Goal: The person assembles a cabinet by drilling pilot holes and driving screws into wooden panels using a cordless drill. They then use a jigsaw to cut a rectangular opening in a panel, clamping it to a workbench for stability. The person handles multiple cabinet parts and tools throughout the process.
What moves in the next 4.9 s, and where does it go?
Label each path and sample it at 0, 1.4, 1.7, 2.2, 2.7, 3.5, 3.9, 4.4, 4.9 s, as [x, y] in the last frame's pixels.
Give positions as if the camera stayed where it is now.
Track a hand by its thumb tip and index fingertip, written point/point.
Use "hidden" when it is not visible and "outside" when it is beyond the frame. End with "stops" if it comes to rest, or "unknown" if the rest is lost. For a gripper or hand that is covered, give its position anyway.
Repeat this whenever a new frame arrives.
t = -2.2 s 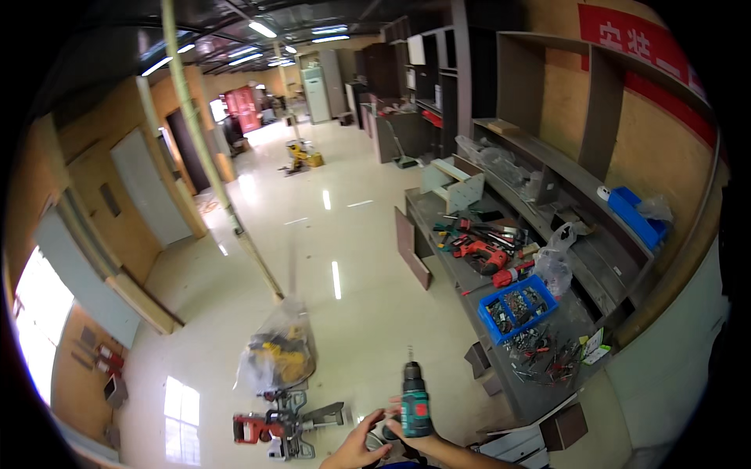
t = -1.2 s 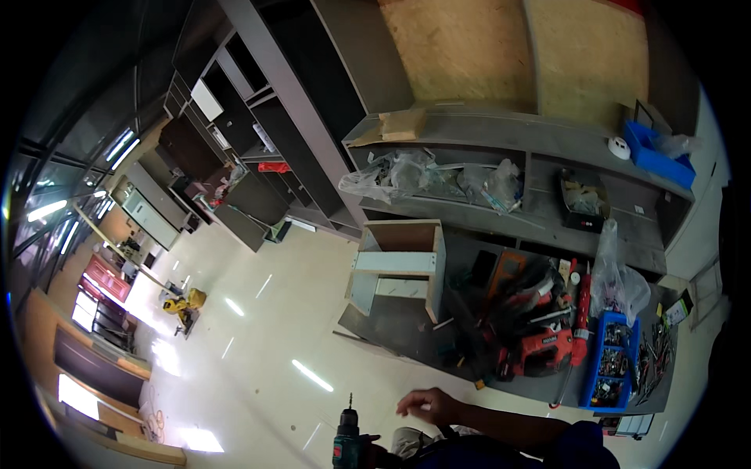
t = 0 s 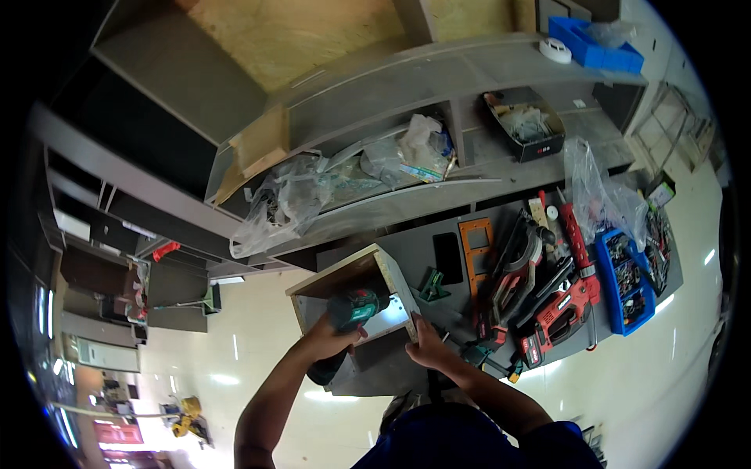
green cordless drill: [354, 310] [361, 317] [360, 327] [356, 314] [355, 311] [354, 313] [349, 312] [360, 328] [372, 334]
left hand: [357, 337]/[364, 318] [364, 341]/[357, 320] [351, 342]/[361, 313] [342, 334]/[364, 307] [335, 328]/[363, 304] [338, 332]/[362, 306] [338, 333]/[349, 312] [356, 347]/[363, 323] [357, 347]/[373, 322]

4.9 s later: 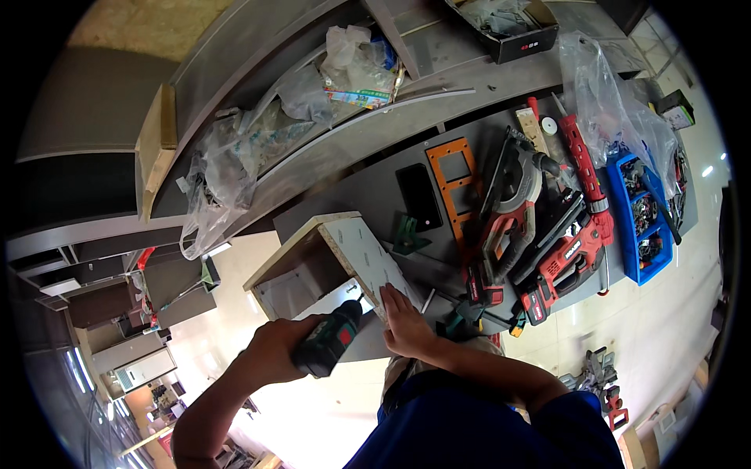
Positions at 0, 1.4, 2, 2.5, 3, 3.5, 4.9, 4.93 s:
green cordless drill: [329, 340] [310, 335] [286, 360] [318, 396] stops
brown and white cabinet frame: [329, 283] [324, 282] [318, 286] [318, 295] stops
white wooden strip: [324, 310] [324, 310] [324, 310] [321, 317] [383, 263] [338, 301] [391, 341] [395, 340]
left hand: [315, 359]/[326, 325] [300, 362]/[314, 329] [304, 381]/[301, 367] [337, 409]/[330, 396] [337, 416]/[334, 405] [336, 417]/[331, 403] [332, 411]/[328, 404] [332, 410]/[329, 403]
right hand: [387, 326]/[385, 287] [386, 326]/[385, 287] [366, 314]/[370, 273] [363, 288]/[365, 284] [450, 245]/[453, 245] [371, 310]/[333, 270] [410, 354]/[403, 358] [414, 355]/[407, 358]

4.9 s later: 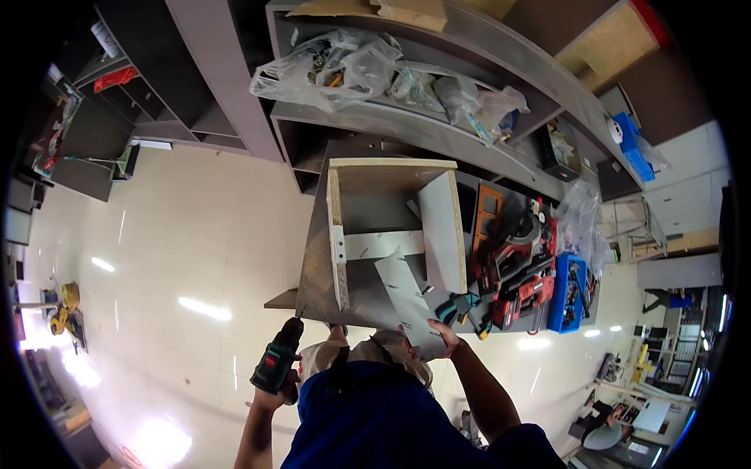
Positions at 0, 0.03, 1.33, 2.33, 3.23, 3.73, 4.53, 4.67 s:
green cordless drill: [278, 358] [278, 357] [287, 371] [238, 339] [237, 327] [237, 326] [268, 364] [274, 367]
brown and white cabinet frame: [394, 223] [394, 223] [394, 223] [390, 223] [380, 206] [324, 191] [375, 220] [371, 220]
left hand: [292, 376]/[293, 364] [291, 374]/[292, 362] [304, 383]/[295, 368] [247, 353]/[248, 342] [243, 343]/[244, 327] [246, 341]/[244, 323] [284, 376]/[278, 364] [290, 378]/[284, 367]
right hand: [430, 318]/[402, 329] [429, 321]/[402, 331] [418, 343]/[414, 344] [339, 255]/[359, 260] [387, 217]/[391, 214] [367, 207]/[365, 195] [400, 291]/[396, 281] [396, 295]/[391, 283]

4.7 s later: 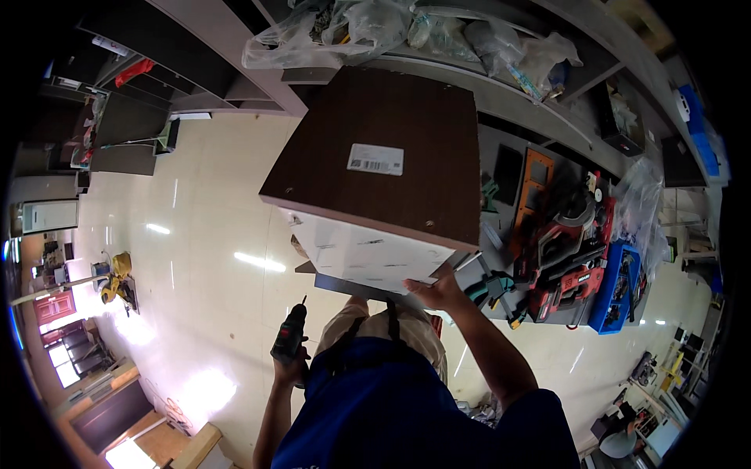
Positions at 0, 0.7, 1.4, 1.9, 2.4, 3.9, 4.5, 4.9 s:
green cordless drill: [290, 335] [276, 333] [245, 282] [287, 250] [294, 255] stops
brown and white cabinet frame: [375, 193] [394, 188] [466, 169] [411, 171] [416, 173] [419, 181] stops
left hand: [303, 347]/[299, 336] [289, 342]/[286, 340] [254, 300]/[257, 287] [288, 270]/[300, 265] [293, 275]/[305, 267] [295, 277]/[310, 268] [292, 273]/[311, 270] [292, 273]/[316, 267]
right hand: [404, 280]/[401, 265] [397, 260]/[408, 242] [474, 240]/[482, 227] [394, 226]/[394, 175] [380, 239]/[393, 180] [382, 240]/[398, 178] [383, 246]/[402, 175] [386, 249]/[407, 178]

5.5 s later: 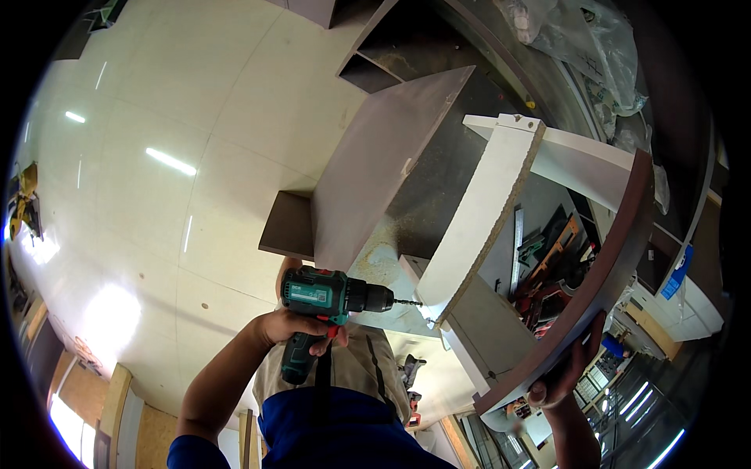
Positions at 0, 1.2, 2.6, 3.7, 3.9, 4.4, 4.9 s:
green cordless drill: [325, 294] [323, 298] [328, 291] [319, 301] [316, 316] [328, 320] [330, 301]
left hand: [324, 333]/[349, 320] [323, 337]/[346, 329] [325, 329]/[338, 319] [325, 333]/[336, 324] [323, 349]/[340, 338] [335, 354]/[354, 340] [328, 343]/[357, 328]

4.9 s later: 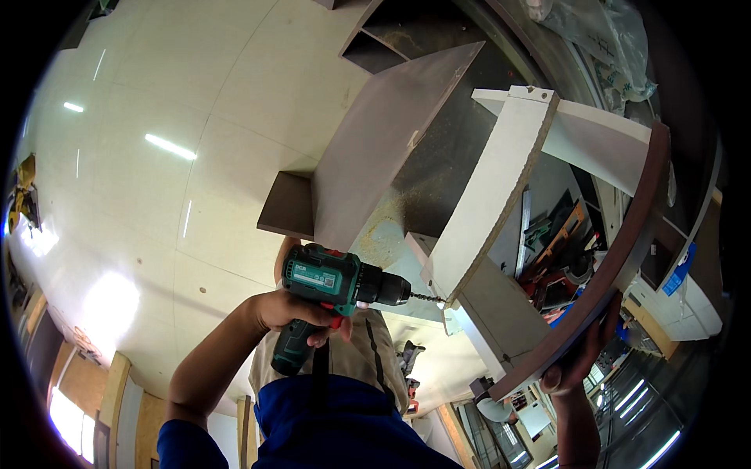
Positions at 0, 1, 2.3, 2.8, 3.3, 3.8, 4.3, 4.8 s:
green cordless drill: [331, 279] [335, 294] [320, 280] [326, 288] [414, 354] [446, 317] [446, 287] [441, 284]
brown and white cabinet frame: [547, 237] [547, 242] [545, 231] [549, 228] [545, 227] [545, 227] [537, 204] [524, 198]
left hand: [327, 324]/[359, 309] [330, 331]/[343, 326] [324, 313]/[334, 299] [340, 318]/[345, 306] [392, 386]/[406, 343] [419, 231]/[411, 166] [445, 190]/[449, 160] [439, 187]/[437, 146]
right hand: [558, 379]/[605, 315] [555, 380]/[599, 320] [558, 374]/[603, 311] [542, 371]/[581, 335] [377, 370]/[397, 338] [438, 324]/[465, 314] [444, 299]/[467, 279] [441, 299]/[461, 277]

